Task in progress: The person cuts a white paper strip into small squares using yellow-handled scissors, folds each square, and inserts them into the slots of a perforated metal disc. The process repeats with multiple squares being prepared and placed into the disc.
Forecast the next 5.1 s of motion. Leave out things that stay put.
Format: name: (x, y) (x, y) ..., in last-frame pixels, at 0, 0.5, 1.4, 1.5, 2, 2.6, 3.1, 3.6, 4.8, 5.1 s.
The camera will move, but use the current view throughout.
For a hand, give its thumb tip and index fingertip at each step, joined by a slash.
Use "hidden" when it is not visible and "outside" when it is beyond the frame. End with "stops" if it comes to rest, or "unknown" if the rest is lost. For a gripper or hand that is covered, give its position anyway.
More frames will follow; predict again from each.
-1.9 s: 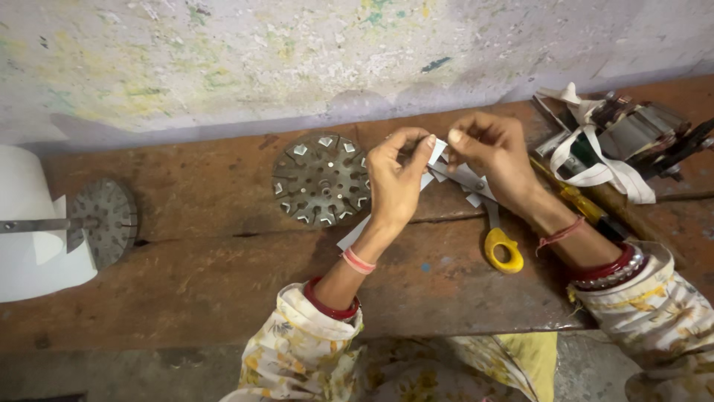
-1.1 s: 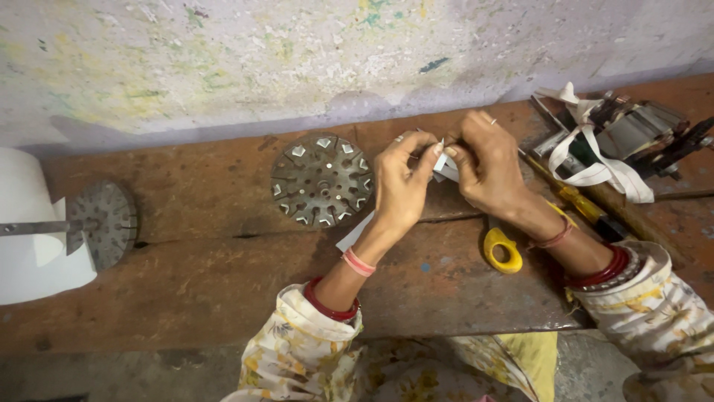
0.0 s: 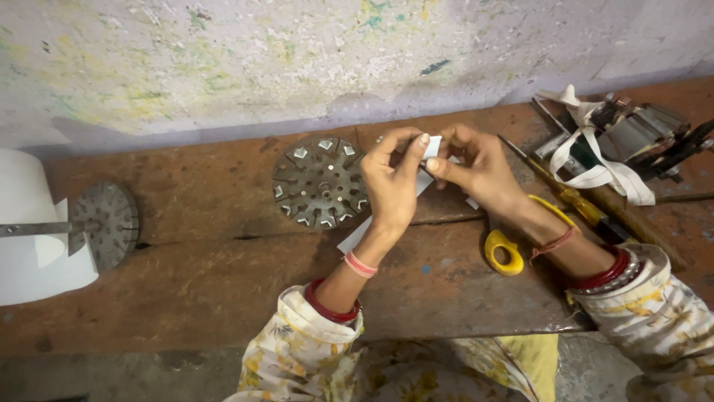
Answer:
small white paper square: (433, 146) (444, 147) (439, 141) (439, 141) (443, 147) (443, 148) (447, 151) (441, 152) (445, 140) (438, 146)
left hand: (424, 139)/(425, 134) (435, 147)/(436, 144) (435, 149)/(434, 140) (435, 148)/(435, 141) (436, 150)/(436, 139) (439, 149)/(437, 136) (443, 151)/(444, 142) (436, 152)/(435, 145) (433, 148)/(435, 137) (425, 144)/(428, 138)
right hand: (430, 164)/(432, 148) (460, 125)/(449, 133) (446, 146)/(449, 132) (447, 143)/(449, 136) (456, 141)/(447, 144) (453, 147)/(445, 151) (457, 150)/(448, 154) (445, 153)/(437, 153) (454, 138)/(452, 134) (449, 144)/(449, 138)

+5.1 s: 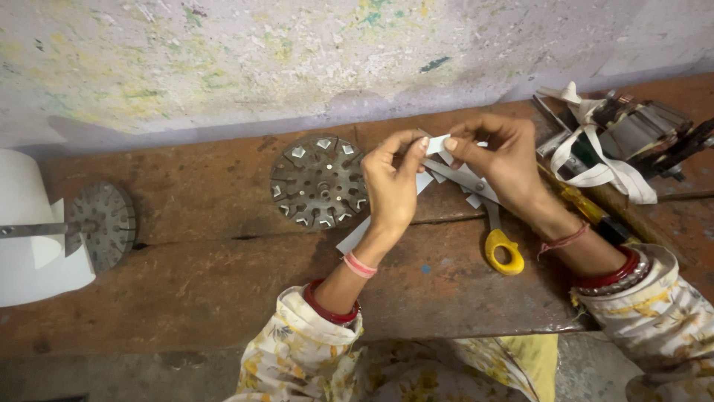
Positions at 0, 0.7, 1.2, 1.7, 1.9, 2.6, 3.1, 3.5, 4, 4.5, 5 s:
small white paper square: (437, 144) (435, 148) (439, 142) (444, 148) (443, 147) (443, 151) (448, 153) (450, 149) (441, 141) (440, 144) (449, 153)
left hand: (425, 142)/(428, 136) (420, 142)/(421, 139) (435, 148)/(430, 142) (436, 147)/(436, 138) (437, 148)/(436, 137) (438, 152)/(440, 142) (442, 155)/(446, 144) (451, 157)/(450, 140) (433, 144)/(434, 129) (433, 144)/(434, 135) (444, 156)/(450, 144)
right hand: (449, 142)/(449, 136) (445, 152)/(444, 143) (447, 145)/(446, 133) (456, 145)/(448, 143) (454, 146)/(447, 145) (449, 150)/(444, 146) (450, 153)/(445, 148) (454, 145)/(451, 150) (459, 139)/(446, 142) (449, 147)/(442, 144) (457, 150)/(460, 155)

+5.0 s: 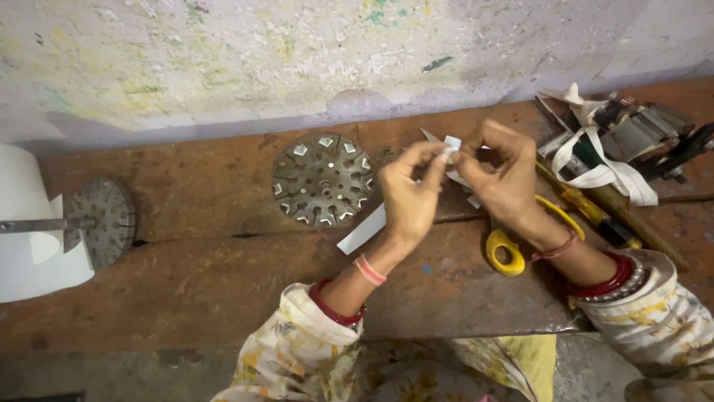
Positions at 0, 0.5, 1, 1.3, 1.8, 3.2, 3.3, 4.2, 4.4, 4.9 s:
small white paper square: (450, 153) (447, 145) (447, 147) (450, 153) (451, 148) (447, 148) (444, 148) (454, 149) (453, 150) (438, 143)
left hand: (445, 156)/(451, 145) (438, 148)/(439, 136) (441, 155)/(442, 148) (451, 161)/(452, 152) (443, 156)/(441, 143) (441, 156)/(437, 146) (441, 154)/(437, 142) (432, 143)/(436, 143) (427, 149)/(430, 133) (428, 143)/(429, 137)
right hand: (458, 150)/(461, 155) (457, 141)/(453, 139) (453, 144)/(447, 143) (455, 143)/(453, 148) (461, 136)/(461, 137) (453, 145)/(454, 140) (450, 148)/(455, 142) (463, 133)/(461, 138) (458, 136)/(458, 140) (459, 137)/(449, 138)

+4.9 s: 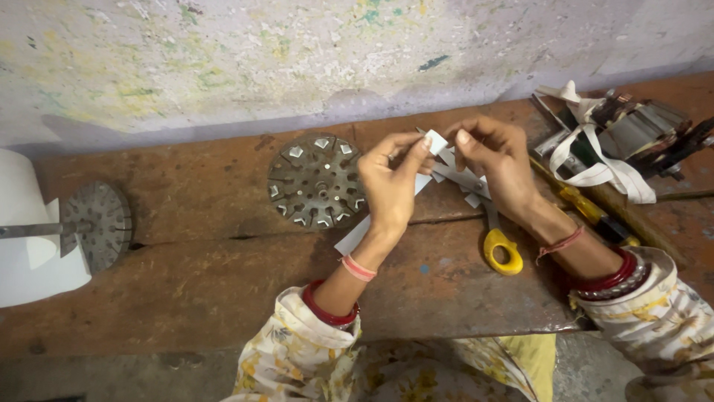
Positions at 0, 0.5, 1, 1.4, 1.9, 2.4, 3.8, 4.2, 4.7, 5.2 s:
left hand: (426, 142)/(426, 136) (436, 149)/(431, 133) (437, 157)/(425, 135) (440, 161)/(426, 139) (433, 155)/(418, 127) (427, 141)/(435, 146) (436, 148)/(436, 140) (433, 150)/(430, 134) (427, 151)/(431, 136) (431, 155)/(434, 142)
right hand: (457, 136)/(447, 137) (449, 142)/(448, 144) (445, 146)/(447, 145) (446, 151)/(453, 152) (443, 152)/(443, 141) (453, 142)/(460, 129) (455, 141)/(457, 137) (451, 143)/(451, 135) (445, 148)/(450, 132) (447, 154)/(455, 154)

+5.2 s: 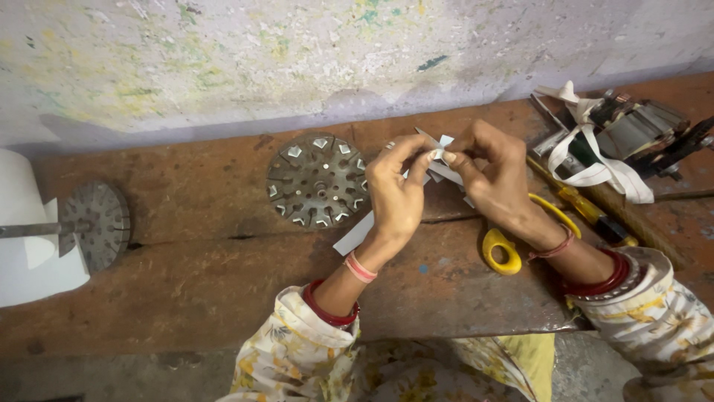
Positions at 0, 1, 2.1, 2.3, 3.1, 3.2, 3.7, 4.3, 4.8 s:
small white paper square: (438, 154) (439, 155) (436, 145) (436, 146) (448, 146) (447, 147) (444, 151) (444, 142) (450, 142)
left hand: (430, 155)/(433, 142) (433, 152)/(429, 156) (429, 146)/(424, 148) (428, 148)/(425, 148) (442, 156)/(441, 137) (443, 155)/(440, 139) (438, 154)/(436, 142) (435, 149)/(434, 140) (442, 153)/(443, 139)
right hand: (446, 154)/(454, 154) (447, 153)/(448, 151) (453, 150)/(450, 142) (450, 148)/(446, 141) (457, 140)/(462, 134) (455, 141)/(459, 134) (452, 146)/(454, 143) (447, 156)/(445, 134) (455, 147)/(454, 140)

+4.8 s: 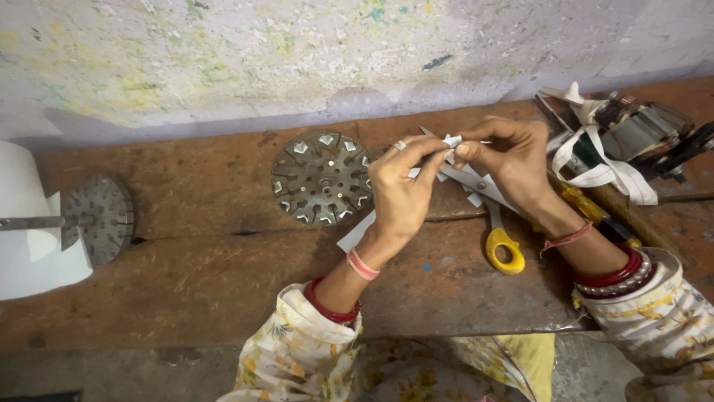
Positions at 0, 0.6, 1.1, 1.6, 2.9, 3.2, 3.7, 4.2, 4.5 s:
small white paper square: (453, 142) (453, 140) (449, 145) (452, 149) (448, 139) (444, 140) (439, 141) stops
left hand: (445, 152)/(446, 138) (446, 152)/(445, 138) (440, 151)/(439, 142) (441, 154)/(441, 149) (369, 150)/(353, 143) (357, 141)/(355, 144) (322, 130)/(324, 135) (360, 112)/(343, 137) (256, 94)/(281, 94)

